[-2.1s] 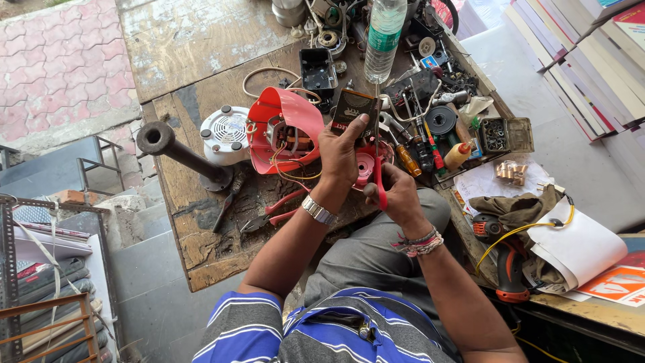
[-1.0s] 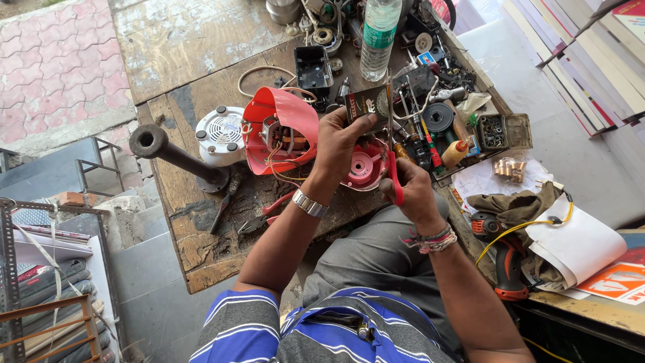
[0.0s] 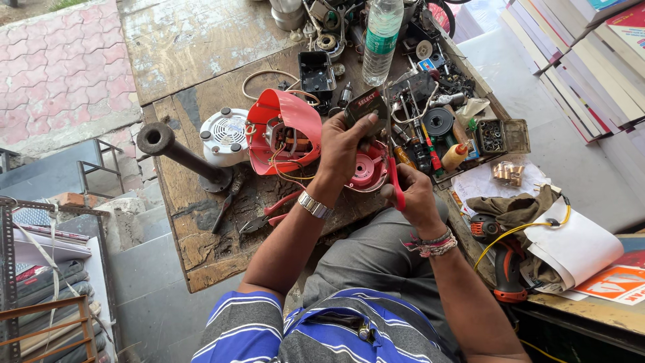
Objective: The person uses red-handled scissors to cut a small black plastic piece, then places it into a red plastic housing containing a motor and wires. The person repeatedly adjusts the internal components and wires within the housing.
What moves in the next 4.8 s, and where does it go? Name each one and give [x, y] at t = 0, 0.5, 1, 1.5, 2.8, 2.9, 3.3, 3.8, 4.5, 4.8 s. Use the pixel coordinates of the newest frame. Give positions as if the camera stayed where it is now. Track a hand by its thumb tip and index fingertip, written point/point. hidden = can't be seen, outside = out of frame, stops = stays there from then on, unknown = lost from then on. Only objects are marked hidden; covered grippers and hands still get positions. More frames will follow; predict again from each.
red-handled scissors: [391, 159] [449, 116] [465, 105] [445, 121] [452, 100] [448, 92] [435, 68] [444, 68] [441, 84] [453, 72]
small black printed plastic piece: [367, 111] [433, 64] [450, 54] [423, 73] [424, 62] [425, 58] [412, 36] [416, 36] [411, 52] [418, 38]
left hand: [372, 116]/[373, 118] [439, 66]/[438, 67] [452, 55]/[449, 60] [421, 69]/[418, 77] [426, 50]/[424, 56] [426, 45]/[424, 52] [414, 26]/[413, 30] [423, 23]/[419, 28] [422, 42]/[420, 43] [434, 29]/[432, 29]
right hand: [382, 189]/[384, 180] [444, 147]/[443, 139] [457, 130]/[455, 129] [443, 150]/[433, 143] [451, 124]/[438, 120] [444, 114]/[435, 113] [432, 90]/[424, 91] [440, 92]/[434, 94] [437, 110]/[439, 111] [448, 97]/[456, 98]

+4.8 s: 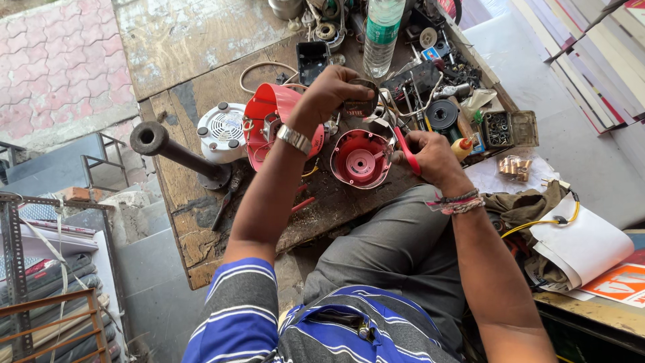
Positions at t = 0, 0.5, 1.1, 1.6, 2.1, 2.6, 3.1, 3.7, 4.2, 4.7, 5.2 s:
red-handled scissors: [397, 131] [403, 101] [387, 106] [431, 107] [398, 132] [390, 134] [386, 135] [412, 125] [357, 135] [298, 178] [310, 151]
small black printed plastic piece: [360, 99] [370, 79] [359, 90] [364, 105] [348, 144] [343, 145] [343, 145] [354, 142] [387, 155] [313, 141] [308, 122]
left hand: [374, 91]/[373, 88] [386, 74]/[388, 71] [374, 85]/[371, 83] [365, 102]/[365, 95] [345, 136]/[349, 130] [339, 128]/[342, 125] [339, 126]/[339, 127] [345, 141]/[351, 132] [370, 163]/[364, 157] [315, 146]/[305, 138] [298, 123]/[295, 106]
right hand: [390, 158]/[402, 154] [393, 128]/[406, 125] [384, 129]/[395, 122] [411, 124]/[416, 127] [371, 156]/[393, 149] [365, 154]/[388, 148] [361, 156]/[383, 149] [378, 158]/[395, 127] [364, 170]/[359, 157] [330, 201]/[325, 194] [331, 164]/[326, 156]

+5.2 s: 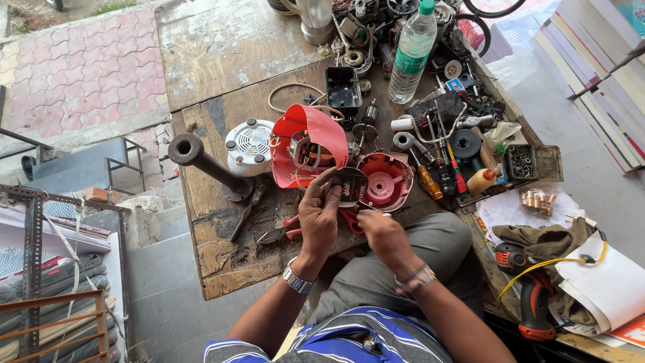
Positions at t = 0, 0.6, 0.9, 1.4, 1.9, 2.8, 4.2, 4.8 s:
small black printed plastic piece: [349, 187] [377, 183] [375, 185] [375, 188] [381, 187] [382, 187] [384, 181] [379, 183]
left hand: [337, 188]/[335, 168] [362, 187]/[363, 164] [361, 187]/[364, 163] [363, 182]/[369, 165] [367, 189]/[376, 173] [364, 182]/[378, 170] [377, 182]/[379, 173] [368, 183]/[371, 178]
right hand: [364, 225]/[359, 216] [392, 182]/[401, 167] [390, 187]/[397, 174] [390, 192]/[394, 170] [401, 189]/[398, 174] [394, 188]/[390, 182] [392, 186]/[389, 174] [415, 171]/[380, 175]

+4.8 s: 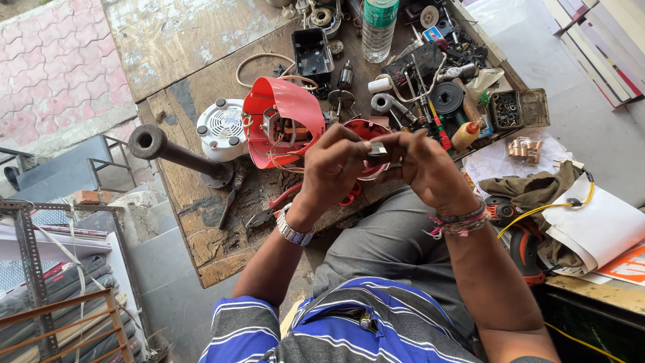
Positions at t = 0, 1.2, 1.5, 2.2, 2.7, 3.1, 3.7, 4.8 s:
red-handled scissors: [348, 196] [348, 196] [348, 196] [348, 196] [348, 196] [326, 181] [319, 205] [333, 175]
small black printed plastic piece: [377, 151] [346, 177] [346, 179] [356, 191] [344, 186] [285, 167] [262, 162] [316, 156]
left hand: [363, 153]/[367, 148] [342, 174]/[347, 165] [342, 181]/[343, 172] [357, 203]/[343, 199] [345, 192]/[342, 181] [290, 169]/[289, 163] [262, 162]/[263, 159] [312, 153]/[315, 145]
right hand: [419, 132]/[376, 142] [343, 185]/[340, 179] [349, 185]/[347, 178] [359, 187]/[357, 186] [356, 181]/[349, 180] [336, 197]/[330, 181] [336, 229]/[330, 205] [329, 204]/[343, 161]

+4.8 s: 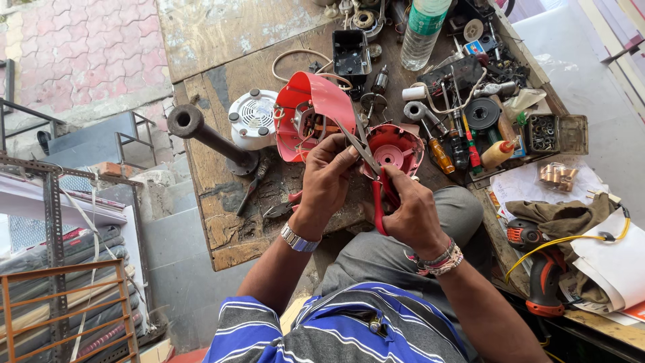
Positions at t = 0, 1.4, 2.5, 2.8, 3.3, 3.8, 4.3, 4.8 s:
red-handled scissors: [375, 173] [390, 170] [350, 210] [338, 212] [341, 200] [335, 198] stops
small black printed plastic piece: [355, 152] [374, 152] [290, 153] [311, 158] [330, 162] [349, 157] [381, 154] [381, 151]
left hand: [352, 149]/[356, 140] [372, 150]/[374, 146] [293, 159]/[282, 140] [307, 160]/[306, 142] [327, 160]/[328, 146] [341, 150]/[343, 142] [367, 159]/[372, 151] [375, 165]/[377, 147]
right hand: [361, 205]/[383, 161] [364, 200]/[387, 160] [357, 247]/[356, 213] [337, 217]/[347, 230] [346, 206]/[348, 205] [370, 176]/[374, 163] [380, 164]/[383, 148] [384, 162]/[381, 152]

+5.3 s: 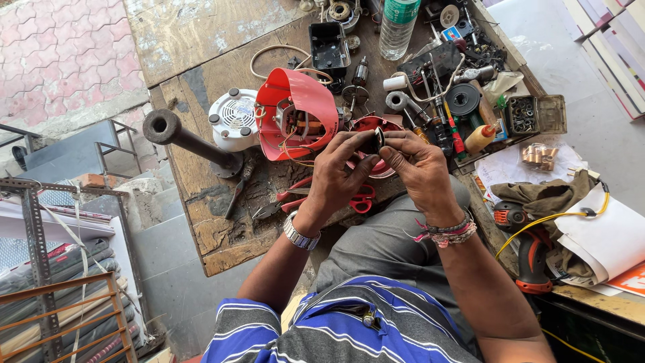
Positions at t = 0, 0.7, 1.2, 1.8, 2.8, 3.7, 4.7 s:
small black printed plastic piece: [375, 141] [385, 148] [382, 145] [378, 146] [368, 156] [361, 159] [364, 155]
left hand: [377, 159]/[373, 131] [381, 161]/[375, 134] [361, 143]/[371, 137] [362, 147]/[365, 141] [363, 182]/[361, 171] [365, 191]/[361, 172] [337, 193]/[333, 191]
right hand: [382, 153]/[375, 142] [396, 143]/[394, 141] [402, 143]/[395, 140] [392, 141]/[392, 134] [374, 141]/[373, 139] [372, 149]/[368, 148] [380, 149]/[380, 139]

